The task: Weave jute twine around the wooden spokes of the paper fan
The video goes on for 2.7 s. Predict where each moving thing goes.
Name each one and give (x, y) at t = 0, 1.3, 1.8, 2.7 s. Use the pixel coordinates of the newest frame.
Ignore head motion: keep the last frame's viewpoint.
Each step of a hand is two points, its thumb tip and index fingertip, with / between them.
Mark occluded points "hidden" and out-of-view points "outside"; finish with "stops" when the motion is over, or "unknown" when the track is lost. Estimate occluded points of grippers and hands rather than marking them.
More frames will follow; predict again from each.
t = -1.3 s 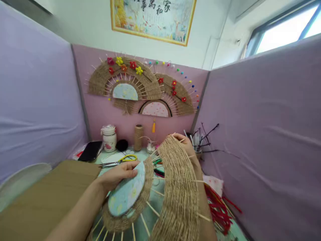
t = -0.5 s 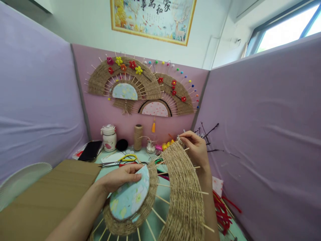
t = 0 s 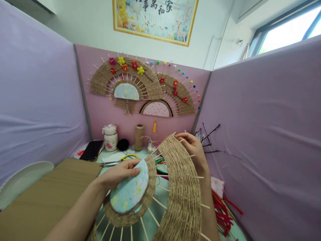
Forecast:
jute-woven fan with blue floral center: (152, 189) (147, 185) (147, 179) (144, 171)
left hand: (142, 171)/(150, 167) (139, 161)/(143, 156) (135, 155)/(139, 149) (131, 147)/(130, 142)

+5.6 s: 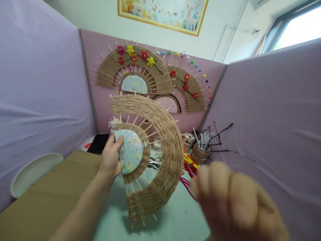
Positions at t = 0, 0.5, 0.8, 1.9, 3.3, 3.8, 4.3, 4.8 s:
jute-woven fan with blue floral center: (147, 151) (155, 166) (148, 163) (145, 154) (138, 142) (141, 146) (162, 155) (157, 149)
jute twine strand: hidden (186, 129) (181, 136) (177, 137) (176, 139) (177, 144) hidden hidden
left hand: (124, 134)/(124, 132) (141, 142)/(141, 140) (134, 139)/(134, 138) (128, 136)/(126, 135) (114, 134)/(114, 132) (118, 135)/(120, 133) (138, 146)/(139, 140) (133, 144)/(134, 137)
right hand: (242, 208)/(205, 213) (193, 132)/(186, 127) (181, 138)/(177, 136) (178, 139)/(174, 138) (179, 139)/(173, 141) (174, 144)/(171, 150) (182, 138)/(179, 144) unknown

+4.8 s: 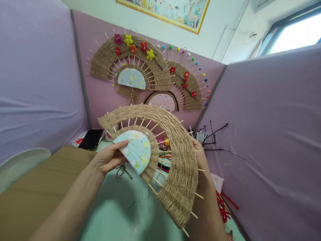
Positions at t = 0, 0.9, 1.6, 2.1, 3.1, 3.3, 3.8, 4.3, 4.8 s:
jute-woven fan with blue floral center: (154, 147) (133, 130) (132, 128) (128, 125) (105, 109) (102, 108) (132, 125) (136, 127) (128, 124)
jute twine strand: hidden (179, 135) (181, 139) (178, 144) (169, 154) (168, 155) (182, 138) (184, 132) (178, 135)
left hand: (129, 142)/(131, 134) (119, 138)/(121, 128) (116, 136)/(118, 127) (114, 134)/(115, 125) (89, 126)/(89, 117) (85, 126)/(85, 116) (112, 132)/(115, 123) (116, 134)/(120, 125) (113, 132)/(114, 124)

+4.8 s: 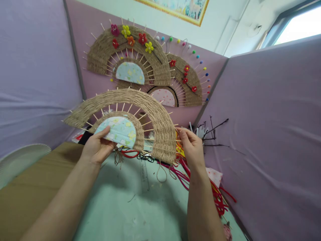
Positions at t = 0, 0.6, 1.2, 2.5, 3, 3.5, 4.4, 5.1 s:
jute-woven fan with blue floral center: (126, 119) (113, 113) (115, 113) (113, 113) (115, 117) (122, 120) (127, 125) (130, 128)
jute twine strand: (177, 130) (175, 132) (173, 136) (169, 140) (172, 140) (174, 143) stops
left hand: (111, 128)/(112, 120) (104, 125)/(104, 117) (103, 126)/(102, 118) (100, 125)/(100, 118) (103, 127)/(103, 120) (105, 127)/(107, 120) (108, 128)/(111, 123) (110, 129)/(113, 126)
right hand: (181, 130)/(174, 130) (179, 132)/(176, 134) (173, 135)/(171, 136) (170, 139)/(169, 143) (175, 139)/(173, 142) (175, 141)/(175, 145) (175, 144)/(172, 145) (178, 140)/(177, 143)

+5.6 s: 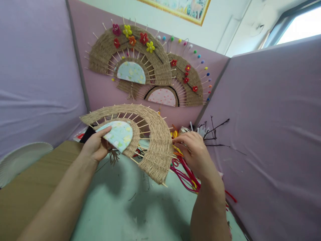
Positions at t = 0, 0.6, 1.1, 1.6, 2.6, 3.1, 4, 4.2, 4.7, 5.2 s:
jute-woven fan with blue floral center: (132, 131) (136, 137) (131, 131) (116, 141) (136, 154) (136, 153) (137, 156) (136, 156) (138, 158) (139, 160)
jute twine strand: (173, 142) (176, 147) (170, 131) (158, 128) (183, 148) (177, 143) (178, 138) (178, 139) (179, 139) (177, 136)
left hand: (113, 129)/(116, 125) (115, 131)/(119, 125) (109, 127)/(117, 121) (101, 125)/(113, 121) (117, 133)/(125, 132) (117, 133)/(124, 132) (122, 136)/(128, 136) (121, 136)/(128, 136) (123, 137)/(130, 137) (123, 139)/(131, 138)
right hand: (177, 143)/(173, 144) (179, 145)/(177, 147) (171, 144)/(169, 146) (168, 145)/(165, 151) (200, 131)/(198, 131) (194, 131)/(189, 129) (184, 134)/(181, 135) (184, 135)/(183, 132) (184, 133)/(184, 132) (177, 137)/(177, 136)

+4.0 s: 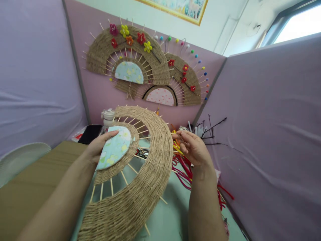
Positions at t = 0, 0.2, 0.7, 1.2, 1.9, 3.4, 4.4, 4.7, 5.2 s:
jute-woven fan with blue floral center: (134, 155) (134, 155) (135, 157) (136, 159) (140, 166) (151, 178) (139, 206) (142, 208) (146, 212)
jute twine strand: (175, 137) (175, 137) (176, 138) (174, 135) (174, 138) hidden (166, 141) stops
left hand: (119, 136)/(125, 135) (119, 136)/(126, 135) (120, 137)/(128, 137) (121, 138)/(129, 138) (129, 143)/(128, 139) (139, 156)/(141, 155) (130, 179)/(134, 175) (134, 183)/(137, 179) (135, 187)/(137, 185)
right hand: (181, 133)/(178, 134) (181, 134)/(180, 131) (180, 132)/(181, 130) (174, 136)/(174, 135) (174, 138)/(175, 135) (172, 136)/(167, 138) (166, 140)/(167, 142) stops

